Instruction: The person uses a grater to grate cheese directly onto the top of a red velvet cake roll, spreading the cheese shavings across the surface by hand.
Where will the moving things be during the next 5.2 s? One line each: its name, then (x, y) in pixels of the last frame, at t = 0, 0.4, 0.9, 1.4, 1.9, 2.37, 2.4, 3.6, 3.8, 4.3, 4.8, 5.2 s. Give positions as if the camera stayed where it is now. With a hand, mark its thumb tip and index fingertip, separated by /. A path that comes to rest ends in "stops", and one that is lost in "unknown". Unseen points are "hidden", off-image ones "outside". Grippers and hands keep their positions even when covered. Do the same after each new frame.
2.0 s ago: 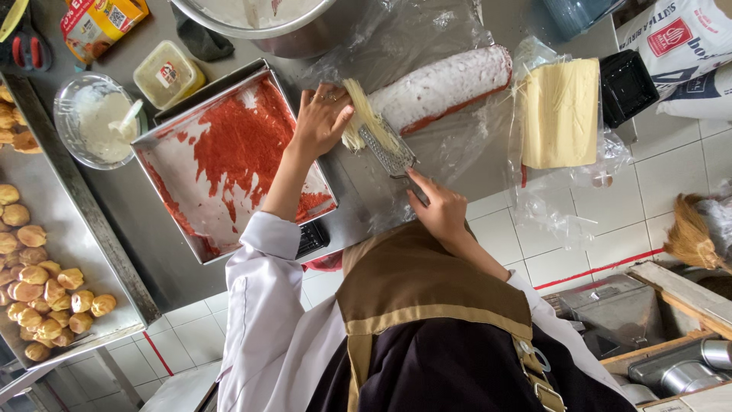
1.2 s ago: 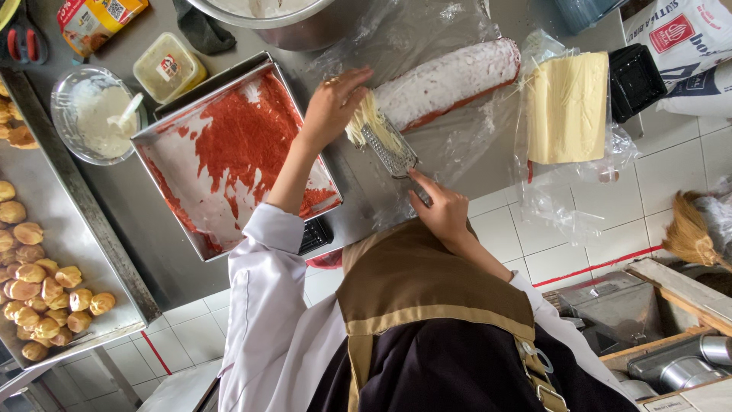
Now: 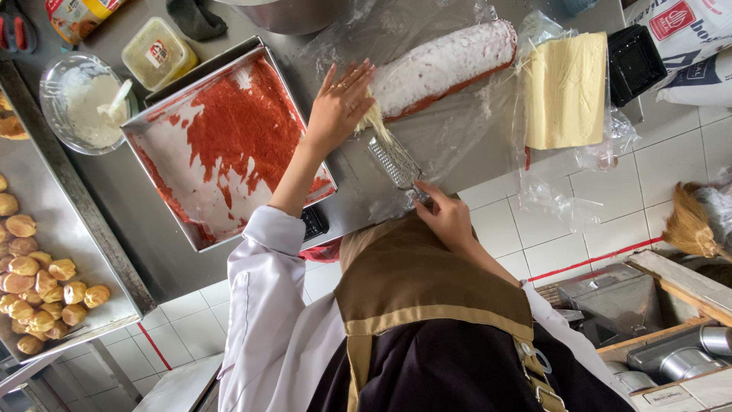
metal hand grater: (399, 169) (408, 179) (407, 144) (365, 116) (384, 140) (429, 142) (429, 142) (428, 137) (428, 137) (431, 137) (483, 128) (615, 88)
bunch of cheese shavings: (373, 117) (366, 109) (364, 96) (364, 96) (364, 96) (365, 99) (365, 99) (360, 98) stops
left hand: (374, 102)/(372, 67) (377, 114)/(368, 70) (359, 104)/(358, 76) (392, 135)/(321, 73) (376, 117)/(316, 59) (376, 132)/(368, 87) (375, 131)/(366, 84) (371, 129)/(365, 126) (366, 125)/(361, 123) (363, 108)/(351, 106) (356, 89)/(348, 88) (443, 132)/(436, 111)
right hand: (417, 204)/(418, 182) (429, 215)/(429, 192) (426, 183)/(430, 174) (385, 161)/(390, 150) (403, 180)/(406, 171) (447, 182)/(454, 173) (448, 182)/(454, 173) (446, 179)/(452, 171) (446, 179)/(452, 172) (449, 181)/(455, 175) (487, 176)/(488, 166) (593, 130)/(620, 104)

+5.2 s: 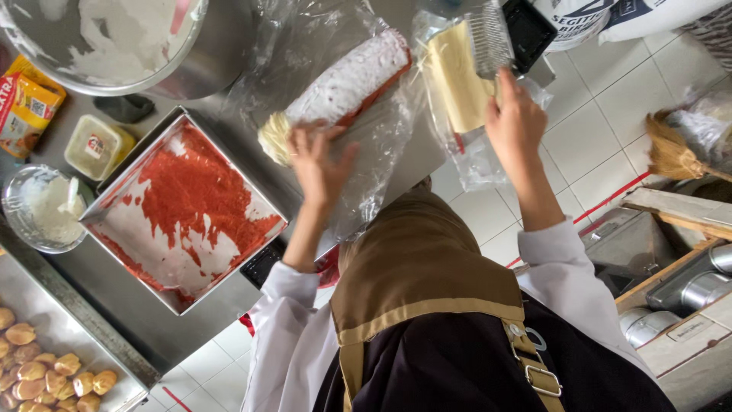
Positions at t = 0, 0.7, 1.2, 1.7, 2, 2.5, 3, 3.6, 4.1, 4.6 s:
metal hand grater: (494, 55) (451, 22) (453, 21) (458, 29) (461, 39) (474, 69) (483, 90) (492, 110) (491, 109) (422, 117)
bunch of cheese shavings: hidden hidden hidden hidden hidden (470, 58) (469, 63) (476, 79) (480, 86) (397, 87)
left hand: (356, 144)/(340, 129) (500, 120)/(452, 76) (501, 118)/(458, 74) (498, 121)/(457, 74) (496, 119)/(459, 74) (489, 114)/(458, 76) (489, 115)/(457, 76) (495, 111)/(458, 72) (437, 107)/(450, 102) (347, 83)/(378, 73)
right hand: (492, 97)/(503, 68) (459, 59)/(460, 36) (461, 56)/(462, 37) (468, 62)/(467, 50) (473, 73)/(471, 61) (481, 108)/(483, 88) (489, 133)/(496, 108) (495, 159)/(504, 131) (502, 154)/(510, 125) (444, 160)/(454, 125)

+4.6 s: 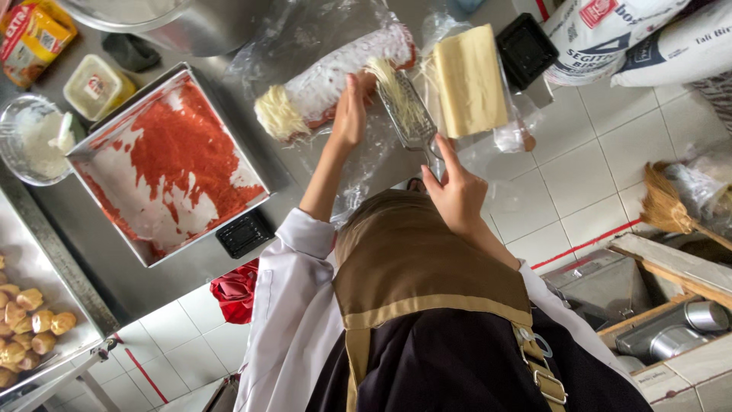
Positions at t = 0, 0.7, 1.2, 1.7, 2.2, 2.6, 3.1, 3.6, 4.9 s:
metal hand grater: (412, 121) (321, 120) (328, 128) (331, 130) (336, 137) (345, 147) (370, 147) (376, 135) (424, 111)
bunch of cheese shavings: (393, 88) (297, 97) (293, 99) (292, 102) (295, 100) (298, 101) (305, 101) stops
left hand: (347, 74)/(382, 73) (276, 75)/(282, 89) (286, 113)/(293, 96) (330, 158)/(340, 128) (323, 149)/(334, 123) (323, 148)/(332, 120) (326, 146)/(331, 121) (325, 141)/(329, 122) (307, 106)/(275, 92)
right hand: (426, 167)/(440, 135) (342, 159)/(347, 124) (346, 167)/(361, 151) (345, 165)/(356, 154) (352, 172)/(363, 161) (367, 181)/(376, 169) (394, 184)/(403, 170) (401, 174)/(412, 160) (436, 157)/(451, 147)

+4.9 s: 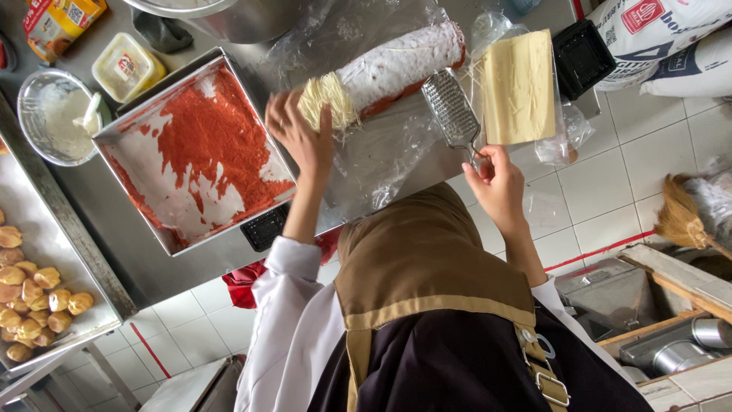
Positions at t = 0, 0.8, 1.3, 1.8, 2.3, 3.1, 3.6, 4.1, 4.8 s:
metal hand grater: (455, 118) (464, 120) (465, 119) (536, 102) (514, 52) (493, 45) (483, 35) (485, 47) (490, 68)
left hand: (333, 105)/(302, 90) (358, 130)/(347, 137) (346, 97)/(334, 97) (363, 91)/(355, 79) (516, 162)/(482, 99) (512, 148)/(479, 92) (509, 146)/(483, 92) (505, 143)/(479, 91) (501, 138)/(481, 94)
right hand: (464, 166)/(481, 156) (483, 163)/(497, 153) (484, 162)/(499, 151) (530, 152)/(549, 133) (516, 98)/(534, 68) (490, 88)/(497, 63) (485, 71)/(492, 56) (485, 83)/(493, 66) (490, 107)/(496, 90)

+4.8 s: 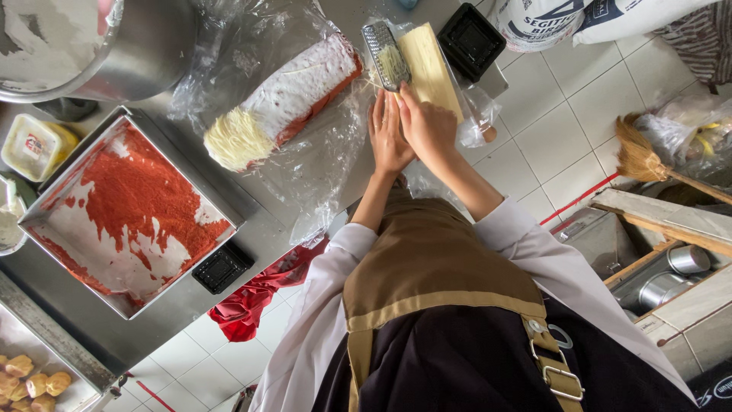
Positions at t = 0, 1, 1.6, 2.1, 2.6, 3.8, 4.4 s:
metal hand grater: (390, 65) (406, 108) (415, 130) (428, 126) (419, 149) (286, 149) (279, 150)
bunch of cheese shavings: (391, 62) (401, 87) (409, 105) (416, 107) (404, 117) (256, 126) (249, 126)
left hand: (424, 127)/(391, 90) (434, 133)/(394, 90) (432, 134)/(383, 86) (382, 119)/(390, 107) (356, 79)/(407, 91) (212, 98)/(230, 114) (205, 100)/(228, 93)
right hand: (401, 102)/(403, 84) (417, 148)/(419, 127) (420, 172)/(428, 146) (439, 169)/(444, 145) (431, 190)/(436, 167) (313, 180)/(307, 157) (305, 183)/(298, 158)

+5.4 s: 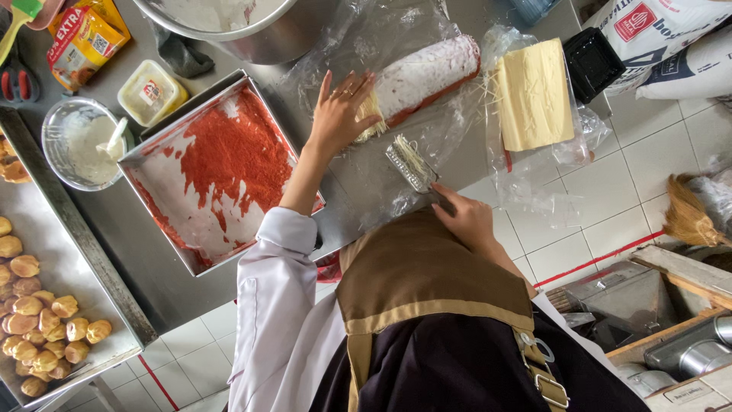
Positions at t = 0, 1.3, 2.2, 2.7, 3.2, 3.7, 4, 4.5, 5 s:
metal hand grater: (416, 172) (407, 128) (443, 130) (448, 121) (530, 82) (544, 57) (541, 38) (544, 43) (544, 62)
bunch of cheese shavings: (369, 114) (375, 97) (364, 99) (371, 110) (365, 106) stops
left hand: (382, 121)/(372, 73) (395, 132)/(404, 107) (388, 145)/(403, 114) (381, 89)/(376, 84) (382, 90)/(367, 88) (526, 167)/(519, 121) (563, 152)/(535, 110) (566, 139)/(536, 112) (556, 133)/(532, 114)
right hand: (435, 206)/(435, 184) (419, 163)/(427, 157) (467, 170)/(475, 164) (469, 164)/(476, 156) (525, 132)/(547, 105) (539, 99)/(554, 73) (534, 77)/(548, 51) (541, 87)/(553, 61) (541, 106)/(554, 82)

